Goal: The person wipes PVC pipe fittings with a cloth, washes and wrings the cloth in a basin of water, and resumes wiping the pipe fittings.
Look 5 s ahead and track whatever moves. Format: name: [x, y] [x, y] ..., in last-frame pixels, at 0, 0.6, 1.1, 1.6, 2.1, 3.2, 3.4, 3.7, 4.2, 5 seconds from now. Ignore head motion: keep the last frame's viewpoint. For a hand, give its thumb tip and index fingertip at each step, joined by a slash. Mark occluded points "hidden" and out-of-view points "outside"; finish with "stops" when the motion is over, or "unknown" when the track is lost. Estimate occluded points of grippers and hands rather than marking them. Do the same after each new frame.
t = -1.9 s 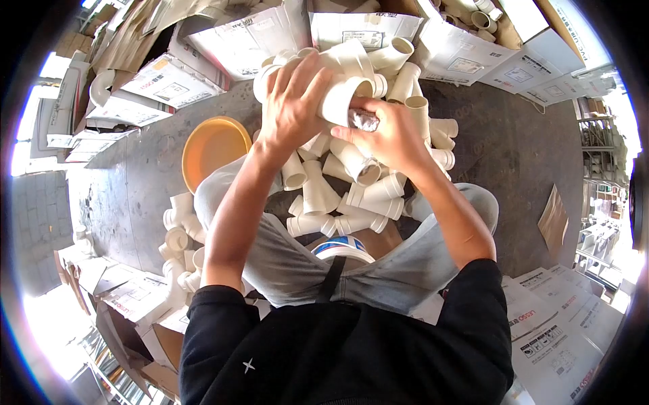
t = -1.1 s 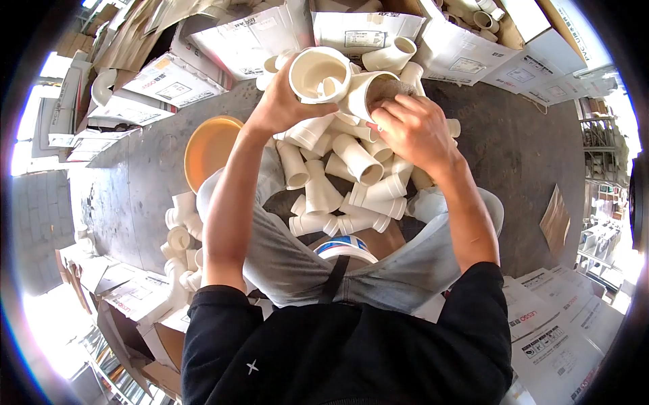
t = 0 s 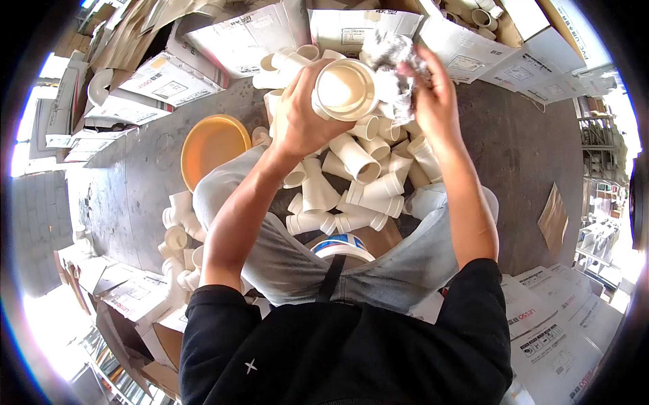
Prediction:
grey-white cleaning cloth: [393, 73] [375, 113] [435, 64] [358, 159] [430, 82] [433, 82] [418, 82] [381, 84] [201, 132] [212, 163]
white PVC Y-branch fitting: [346, 89] [344, 90] [351, 101] [337, 85] [365, 140] [383, 144] [345, 91] stops
left hand: [353, 115]/[335, 63] [342, 86]/[319, 70] [339, 78]/[327, 79] [307, 63]/[315, 72] [371, 117]/[357, 127] [382, 138]/[362, 130] [381, 135]/[358, 117] [356, 92]/[350, 91] [190, 134]/[194, 126] [223, 156]/[214, 153]
right hand: [402, 66]/[407, 45] [381, 110]/[382, 96] [449, 71]/[456, 61] [376, 136]/[373, 135] [455, 76]/[448, 77] [458, 76]/[454, 77] [441, 76]/[437, 79] [405, 76]/[399, 79] [192, 107]/[202, 104] [224, 165]/[226, 167]

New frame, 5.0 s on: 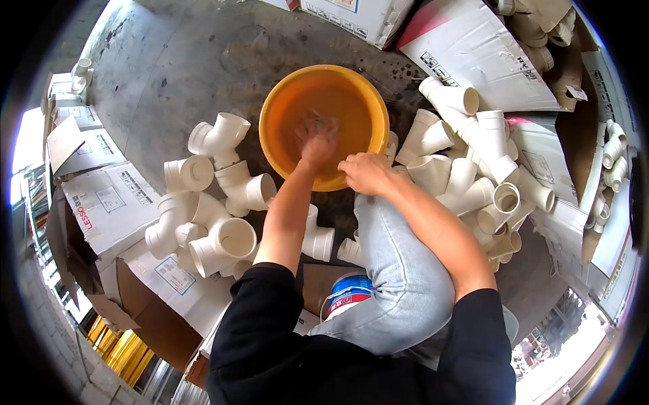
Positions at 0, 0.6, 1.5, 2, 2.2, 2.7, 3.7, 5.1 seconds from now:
grey-white cleaning cloth: [317, 130] [318, 134] [318, 107] [307, 123] [302, 127] [314, 143] [324, 132] [310, 120]
left hand: [337, 135]/[327, 120] [309, 114]/[315, 116] [295, 96]/[294, 92] [296, 102]/[314, 103] [292, 115]/[302, 115] [323, 139]/[319, 138] [317, 121]/[323, 125] [292, 88]/[317, 87]
right hand: [352, 171]/[348, 169] [313, 83]/[321, 89] [309, 98]/[301, 107] [313, 87]/[312, 100] [347, 99]/[341, 111] [340, 117]/[336, 120] [349, 115]/[339, 122] [307, 89]/[297, 104]

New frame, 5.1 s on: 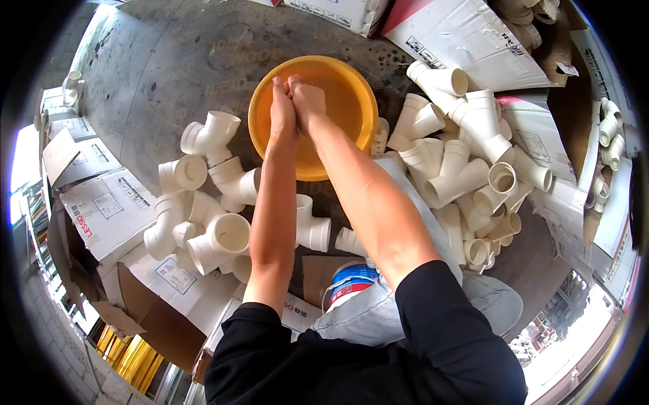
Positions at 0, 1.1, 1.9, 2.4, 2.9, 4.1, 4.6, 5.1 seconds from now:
grey-white cleaning cloth: [295, 109] hidden [324, 113] hidden hidden [279, 182] [332, 214] [543, 277]
left hand: [274, 79]/[300, 76] [285, 78]/[306, 82] [308, 100]/[311, 89] [278, 78]/[288, 83] [305, 75]/[318, 81] [209, 167]/[214, 158] [278, 232]/[291, 185] [560, 279]/[560, 260]
right hand: [290, 79]/[282, 95] [295, 84]/[293, 87] [329, 80]/[311, 86] [294, 79]/[292, 100] [316, 74]/[302, 89] [281, 181]/[278, 160] [303, 233]/[295, 186] [563, 271]/[557, 261]

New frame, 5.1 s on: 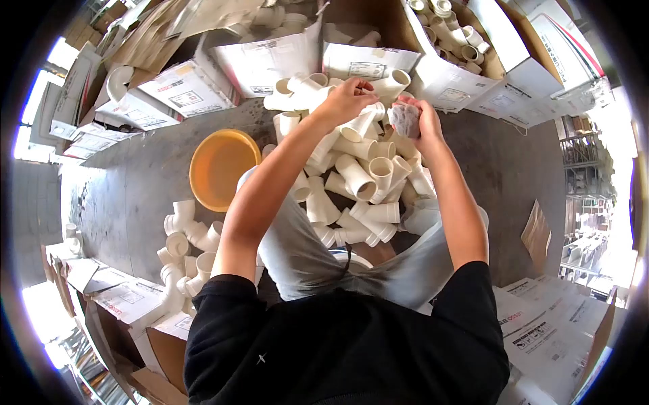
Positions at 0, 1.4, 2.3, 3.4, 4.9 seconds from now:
grey-white cleaning cloth: [404, 119] [423, 112] [453, 81] [379, 86] [359, 116]
white PVC Y-branch fitting: [357, 122] [359, 114] [387, 94] [370, 106] [361, 85]
left hand: [376, 98]/[371, 93] [355, 115]/[337, 94] [372, 106]/[349, 90] [372, 122]/[355, 90] [342, 93]/[320, 89]
right hand: [414, 97]/[398, 98] [434, 108]/[430, 103] [439, 92]/[449, 88] [388, 94]/[386, 85] [372, 140]/[363, 127]

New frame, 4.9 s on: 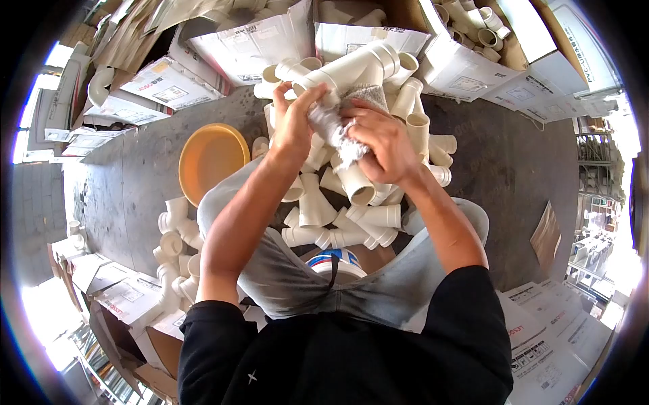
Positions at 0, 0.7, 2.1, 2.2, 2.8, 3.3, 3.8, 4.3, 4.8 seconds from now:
grey-white cleaning cloth: [343, 122] [355, 109] [375, 82] [376, 83] [380, 125] [390, 111] [428, 100] [356, 94] [336, 95]
white PVC Y-branch fitting: [350, 76] [352, 86] [331, 55] [332, 57] [348, 56] [344, 91] [340, 70] [376, 72] [369, 58]
left hand: [321, 89]/[298, 83] [336, 97]/[310, 91] [300, 77]/[312, 82] [303, 80]/[311, 84] [352, 111]/[319, 83] [296, 78]/[307, 91] [305, 79]/[285, 71] [320, 89]/[339, 104] [309, 79]/[326, 82]
right hand: [359, 154]/[349, 136] [367, 133]/[362, 115] [376, 114]/[374, 103] [378, 110]/[377, 101] [392, 82]/[382, 82] [387, 129]/[381, 125] [467, 77]/[452, 76] [355, 121]/[334, 101] [348, 128]/[337, 116]

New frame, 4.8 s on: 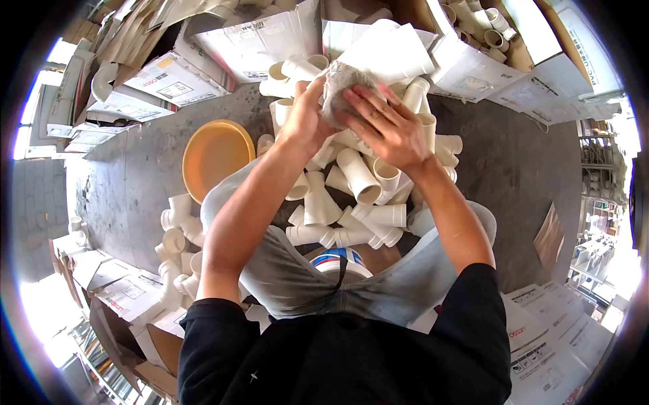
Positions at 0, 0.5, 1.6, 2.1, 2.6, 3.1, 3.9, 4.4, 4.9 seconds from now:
grey-white cleaning cloth: [347, 91] [445, 81] [346, 98] [402, 91] [423, 75] [431, 95] [409, 115] [416, 124] [426, 116]
white PVC Y-branch fitting: [380, 56] [360, 66] [410, 82] [377, 112] [390, 110] [364, 106] [345, 112] [373, 61] [348, 71]
left hand: [319, 74]/[336, 79] [333, 88]/[313, 89] [366, 123]/[354, 90] [382, 137]/[365, 93] [382, 141]/[346, 74] [378, 118]/[317, 58] [378, 135]/[374, 84] [320, 69]/[301, 63] [350, 98]/[312, 52]
right hand: [359, 125]/[348, 112] [480, 69]/[471, 62] [360, 121]/[351, 86] [397, 104]/[394, 77] [431, 86]/[432, 78] [457, 72]/[444, 69] [389, 107]/[388, 91] [423, 96]/[425, 80] [431, 113]/[425, 97]

